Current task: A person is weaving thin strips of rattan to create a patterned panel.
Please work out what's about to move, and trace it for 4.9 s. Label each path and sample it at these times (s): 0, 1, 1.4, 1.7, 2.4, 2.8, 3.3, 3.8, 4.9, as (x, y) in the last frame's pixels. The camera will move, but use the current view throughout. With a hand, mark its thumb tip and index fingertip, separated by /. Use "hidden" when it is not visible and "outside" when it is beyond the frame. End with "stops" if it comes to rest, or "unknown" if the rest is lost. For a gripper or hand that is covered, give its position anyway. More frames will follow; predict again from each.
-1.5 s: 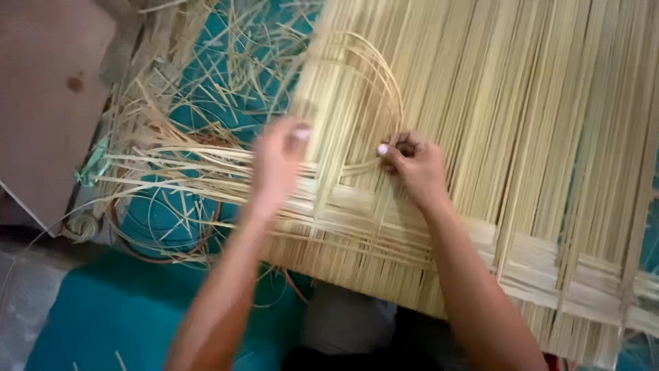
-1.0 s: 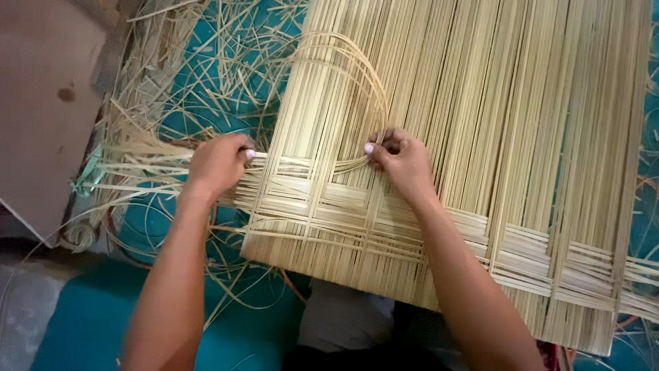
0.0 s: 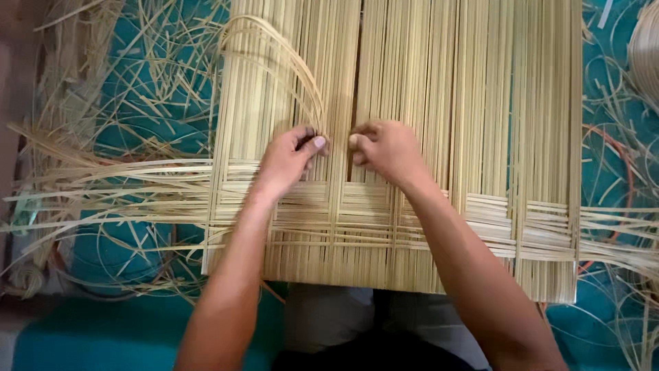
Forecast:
bunch of thin rattan weaving strips: (318, 115) (313, 109) (315, 107) (315, 110) (326, 71) (411, 106) (414, 115) (403, 108) (476, 122)
left hand: (321, 139)/(324, 140) (314, 134)/(317, 134) (316, 134)/(318, 136) (318, 134)/(320, 135) (326, 161)/(332, 154) (340, 151)/(347, 144) (398, 156)/(394, 150) (388, 144)/(386, 140) (412, 162)/(413, 151)
right hand: (351, 139)/(350, 135) (344, 109)/(344, 118) (324, 119)/(337, 117) (322, 124)/(331, 125) (336, 116)/(340, 126) (408, 131)/(418, 119) (429, 140)/(421, 144) (400, 123)/(401, 118) (475, 148)/(479, 139)

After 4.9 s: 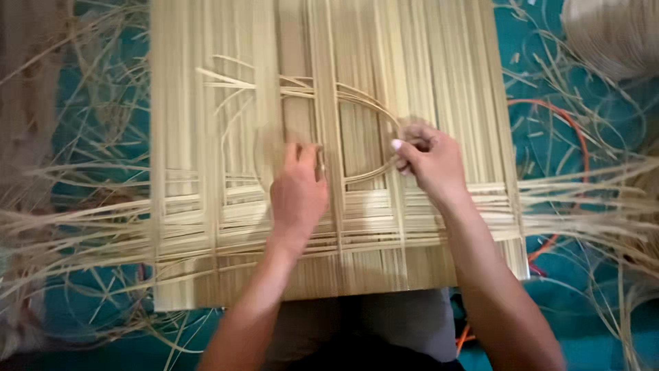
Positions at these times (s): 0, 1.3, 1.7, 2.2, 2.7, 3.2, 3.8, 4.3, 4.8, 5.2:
bunch of thin rattan weaving strips: (391, 120) (390, 118) (385, 112) (413, 126) (475, 125) (483, 113) (452, 126) (448, 128) (443, 124) (440, 78)
left hand: (331, 170)/(334, 158) (377, 161)/(377, 158) (381, 156)/(376, 150) (382, 179)/(388, 176) (420, 160)/(417, 161) (469, 145)/(462, 149) (456, 161)/(452, 161) (448, 159)/(448, 161) (445, 162)/(443, 158) (445, 170)/(450, 166)
right hand: (394, 145)/(400, 135) (385, 134)/(389, 129) (387, 126)/(391, 131) (418, 145)/(428, 116) (471, 151)/(476, 139) (468, 144)/(473, 142) (467, 147)/(464, 142) (472, 144)/(473, 140) (453, 138)/(450, 128) (459, 125)/(459, 121)

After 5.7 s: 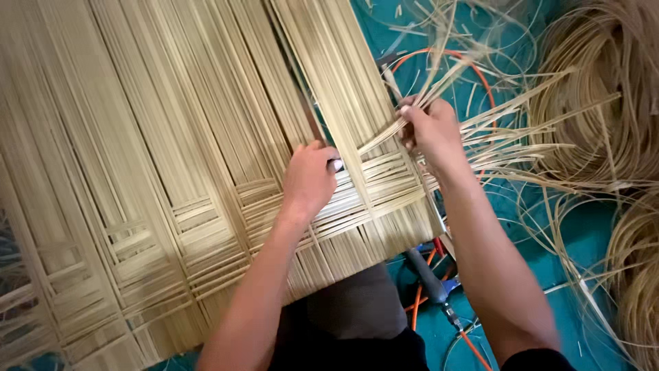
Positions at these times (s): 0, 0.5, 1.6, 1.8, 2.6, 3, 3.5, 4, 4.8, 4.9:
bunch of thin rattan weaving strips: (386, 134) (380, 109) (369, 100) (373, 100) (364, 73) (402, 74) (390, 138) (317, 150) (240, 183) (238, 179)
left hand: (336, 165)/(340, 163) (383, 136)/(380, 132) (371, 130)/(373, 127) (371, 129)/(370, 124) (376, 124)/(370, 118) (382, 135)/(389, 126) (371, 145)/(373, 141) (159, 218)/(131, 187) (173, 239)/(171, 219) (173, 235)/(175, 213)
right hand: (404, 111)/(402, 103) (400, 110)/(397, 100) (394, 115)/(398, 106) (390, 121)/(399, 112) (377, 99)/(379, 106) (400, 115)/(391, 105) (419, 136)/(409, 128) (414, 129)/(407, 120) (316, 167)/(303, 162) (305, 168)/(298, 163)

